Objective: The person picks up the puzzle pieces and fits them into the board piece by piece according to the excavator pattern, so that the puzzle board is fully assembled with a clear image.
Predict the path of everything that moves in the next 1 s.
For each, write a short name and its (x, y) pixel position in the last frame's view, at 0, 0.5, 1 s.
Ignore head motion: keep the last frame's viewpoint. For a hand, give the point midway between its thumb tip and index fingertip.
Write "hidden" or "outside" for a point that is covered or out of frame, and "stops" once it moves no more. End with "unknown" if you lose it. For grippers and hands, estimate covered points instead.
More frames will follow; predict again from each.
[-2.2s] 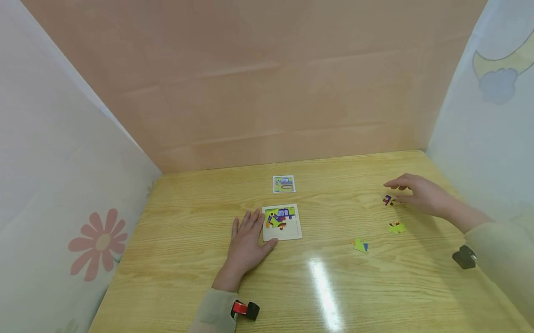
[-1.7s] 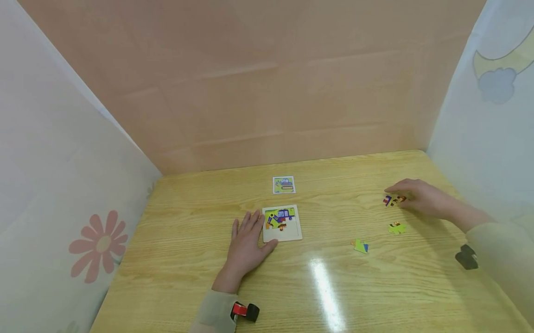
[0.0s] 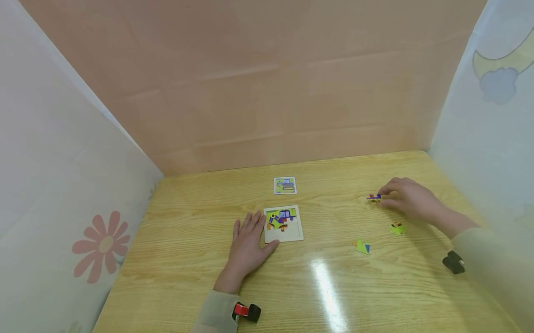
purple, red and green striped puzzle piece: (375, 198) (357, 199) hidden
right hand: (387, 202) (369, 203) unknown

